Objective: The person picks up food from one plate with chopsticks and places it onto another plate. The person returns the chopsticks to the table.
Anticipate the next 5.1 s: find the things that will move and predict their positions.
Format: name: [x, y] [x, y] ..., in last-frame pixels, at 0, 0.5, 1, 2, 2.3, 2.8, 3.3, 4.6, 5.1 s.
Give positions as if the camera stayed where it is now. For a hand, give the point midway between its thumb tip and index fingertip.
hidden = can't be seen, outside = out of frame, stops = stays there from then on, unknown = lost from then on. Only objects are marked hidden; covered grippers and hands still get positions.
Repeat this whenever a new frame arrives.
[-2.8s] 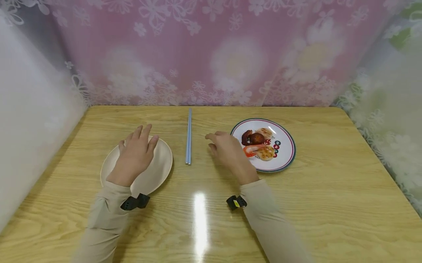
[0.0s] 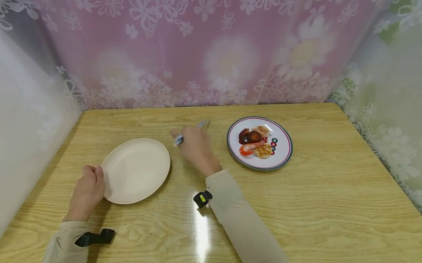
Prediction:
pair of light blue chopsticks: [191, 131] [201, 119] [209, 121] [269, 127] [271, 130] [270, 133] [272, 133] [263, 132] [258, 132]
dark red octopus tentacle: [243, 135] [243, 135] [243, 135] [243, 135] [243, 135] [243, 135] [242, 135] [230, 135] [227, 136]
left hand: [102, 169] [106, 174] [107, 174] [103, 176] [102, 177] [104, 177] [104, 179] [112, 180] [110, 180]
right hand: [184, 139] [205, 118] [211, 119] [264, 122] [268, 124] [266, 126] [266, 124] [256, 122] [251, 123]

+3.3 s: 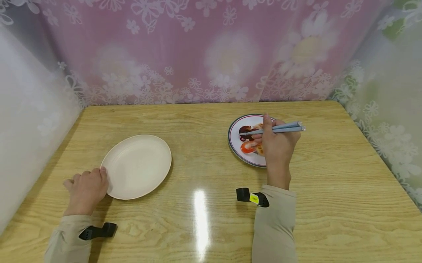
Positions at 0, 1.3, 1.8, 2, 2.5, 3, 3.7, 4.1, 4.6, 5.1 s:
pair of light blue chopsticks: [273, 130] [264, 129] [260, 129] [259, 129] [258, 130] [258, 129] [234, 132] [210, 137] [184, 148] [161, 163]
dark red octopus tentacle: [243, 132] [232, 132] [228, 132] [227, 132] [227, 132] [227, 131] [206, 133] [182, 138] [159, 149] [141, 165]
right hand: [268, 121] [258, 119] [253, 120] [251, 120] [251, 121] [250, 118] [226, 123] [199, 132] [174, 146] [153, 164]

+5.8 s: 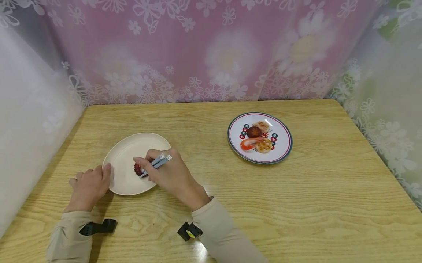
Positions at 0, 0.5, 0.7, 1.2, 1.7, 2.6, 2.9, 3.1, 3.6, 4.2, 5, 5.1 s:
pair of light blue chopsticks: [156, 165] [160, 160] [168, 154] [176, 148] [215, 133] [308, 133] [307, 136] [302, 138] [294, 142] [294, 142] [288, 139] [287, 139]
round brown mushroom: [254, 132] [254, 132] [254, 132] [254, 132] [254, 132] [254, 132] [254, 132] [254, 132] [247, 129] [246, 128] [243, 127] [242, 126]
right hand: [145, 168] [149, 162] [156, 157] [164, 150] [204, 127] [303, 118] [307, 122] [304, 125] [302, 130] [298, 130] [290, 129] [289, 128]

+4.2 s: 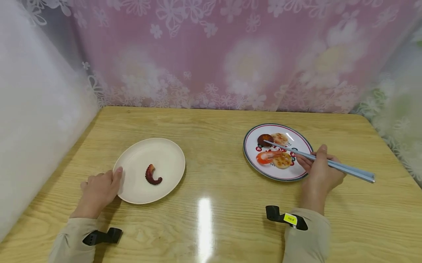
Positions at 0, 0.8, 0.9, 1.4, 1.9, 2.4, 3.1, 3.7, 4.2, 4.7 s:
pair of light blue chopsticks: [318, 159] [312, 156] [310, 156] [308, 155] [304, 155] [306, 155] [305, 155] [303, 153] [301, 152] [297, 151]
round brown mushroom: [265, 141] [261, 139] [260, 138] [260, 139] [258, 137] [259, 136] [257, 135] [253, 134] [252, 133] [246, 133]
right hand: [324, 147] [314, 146] [313, 144] [313, 145] [312, 146] [315, 145] [313, 144] [309, 142] [308, 140] [303, 138]

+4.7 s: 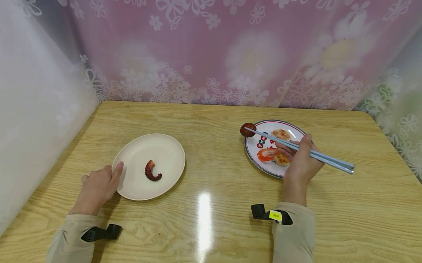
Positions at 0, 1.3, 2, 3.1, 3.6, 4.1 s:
pair of light blue chopsticks: [299, 148] [261, 142] [237, 142] [209, 154] [216, 151] [234, 145]
round brown mushroom: [248, 130] [213, 133] [189, 139] [169, 172] stops
right hand: [306, 135] [264, 129] [240, 130] [209, 144] [211, 143] [231, 136]

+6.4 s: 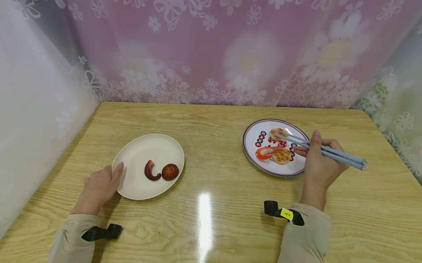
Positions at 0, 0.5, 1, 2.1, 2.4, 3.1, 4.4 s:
pair of light blue chopsticks: [316, 148] [317, 147] [314, 147] [310, 146] [292, 140] [266, 138] [200, 150]
pale grilled scallop piece: [279, 134] [280, 139] [281, 137] [271, 127] [255, 123] [229, 122] [173, 143]
right hand: [318, 135] [313, 135] [313, 134] [309, 131] [289, 127] [260, 125] [191, 144]

